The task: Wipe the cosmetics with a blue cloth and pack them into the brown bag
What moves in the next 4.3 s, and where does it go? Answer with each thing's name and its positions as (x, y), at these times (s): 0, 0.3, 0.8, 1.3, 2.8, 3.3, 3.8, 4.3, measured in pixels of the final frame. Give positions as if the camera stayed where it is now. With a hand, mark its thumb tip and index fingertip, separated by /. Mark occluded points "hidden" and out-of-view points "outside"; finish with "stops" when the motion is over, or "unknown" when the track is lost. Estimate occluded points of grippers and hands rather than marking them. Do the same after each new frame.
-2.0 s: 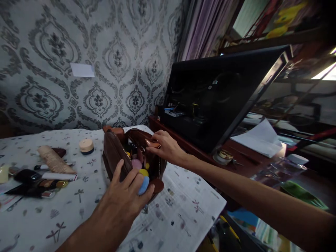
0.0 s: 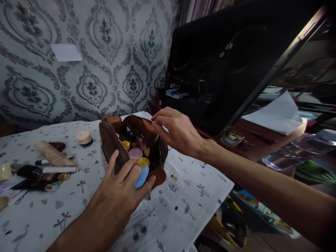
pinkish-brown cosmetic tube: (149, 133) (144, 131) (141, 133) (149, 132) hidden hidden hidden hidden
left hand: (134, 183)/(152, 175) (134, 185)/(153, 177) (135, 188)/(154, 177) (136, 192)/(153, 180) (138, 190)/(152, 177) (139, 189)/(152, 177) (136, 188)/(153, 177) (136, 189)/(154, 177)
right hand: (152, 122)/(153, 131) (151, 114)/(153, 126) (142, 124)/(144, 130) (152, 123)/(151, 129) (137, 156)/(138, 159) (133, 154)/(136, 155) (132, 151)/(127, 147) (134, 154)/(125, 142)

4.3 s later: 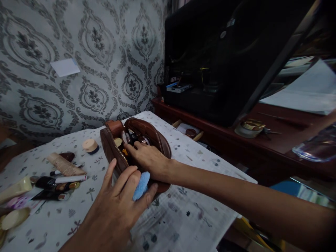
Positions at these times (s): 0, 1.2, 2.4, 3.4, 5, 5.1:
blue cloth: (141, 186) (141, 187) (138, 189) (100, 195) hidden (32, 190)
brown leather cosmetic bag: (135, 153) (136, 151) (137, 151) (136, 160) (133, 163) (133, 163)
left hand: (137, 198)/(156, 184) (135, 199)/(154, 185) (137, 206)/(152, 191) (89, 203)/(105, 192) unknown
right hand: (135, 159)/(125, 147) (131, 154)/(127, 149) (161, 193)/(153, 197) (150, 203)/(138, 188) (91, 219)/(81, 226) (91, 220)/(80, 227)

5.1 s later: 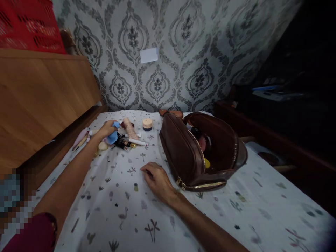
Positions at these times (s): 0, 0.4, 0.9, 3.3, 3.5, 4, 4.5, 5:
blue cloth: (112, 136) (120, 150) (115, 149) (128, 162) (132, 166) (136, 171) (135, 169) (132, 168)
black tube with silver cap: (120, 142) (121, 150) (122, 153) (142, 164) (144, 166) (147, 166) (145, 165) (144, 163)
left hand: (121, 127)/(121, 126) (115, 153)/(124, 148) (113, 146)/(122, 141) (128, 147)/(130, 153) (134, 151)/(132, 158) (136, 157)/(137, 161) (130, 161)/(138, 157) (127, 160)/(136, 157)
right hand: (146, 173)/(140, 173) (145, 173)/(139, 173) (145, 173)/(139, 174) (144, 164)/(144, 164) (144, 164)/(145, 167) (146, 165)/(145, 162) (147, 165)/(146, 158) (148, 166)/(148, 160)

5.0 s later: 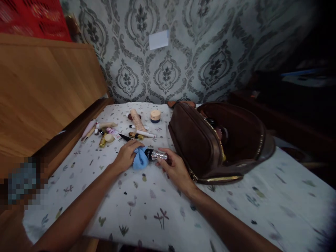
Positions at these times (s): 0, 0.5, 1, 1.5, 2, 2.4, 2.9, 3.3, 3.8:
blue cloth: (140, 159) (142, 165) (144, 165) (140, 167) (145, 167) (145, 167) (147, 166) (149, 167) (143, 160)
left hand: (136, 152)/(145, 149) (139, 157)/(149, 149) (135, 159)/(150, 149) (130, 160)/(147, 149) (137, 159)/(147, 148) (136, 159)/(147, 148) (144, 150)/(146, 146) (153, 163)/(155, 152) (144, 160)/(148, 149)
right hand: (158, 158)/(157, 152) (161, 153)/(164, 157) (162, 152)/(162, 156) (162, 153)/(163, 158) (165, 152)/(165, 156) (166, 149)/(165, 154) (160, 158)/(159, 157) stops

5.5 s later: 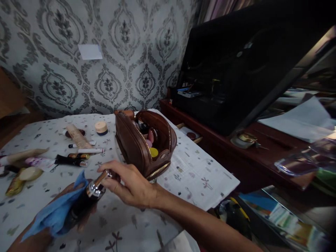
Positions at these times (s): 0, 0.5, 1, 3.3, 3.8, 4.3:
blue cloth: hidden (77, 207) (112, 149) (138, 163) (140, 162) (133, 167)
black tube with silver cap: (89, 196) (109, 178) (145, 129) (157, 137) stops
right hand: (101, 184)/(96, 176) (122, 169)/(118, 162) (172, 120)/(163, 116) unknown

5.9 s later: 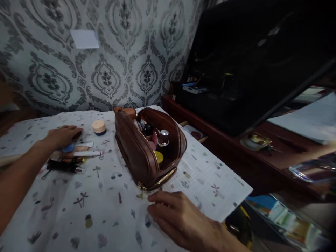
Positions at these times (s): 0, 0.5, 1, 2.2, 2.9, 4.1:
blue cloth: (68, 148) (68, 147) (67, 147) (70, 166) (74, 170) (57, 198)
dark red bottle with white cap: (77, 134) (76, 133) (75, 132) (82, 147) (83, 148) (90, 188)
right hand: (156, 213)/(149, 216) (118, 229)/(116, 228) (114, 222)/(117, 223) (109, 212)/(107, 222) (98, 191)/(98, 198) (94, 185)/(95, 173)

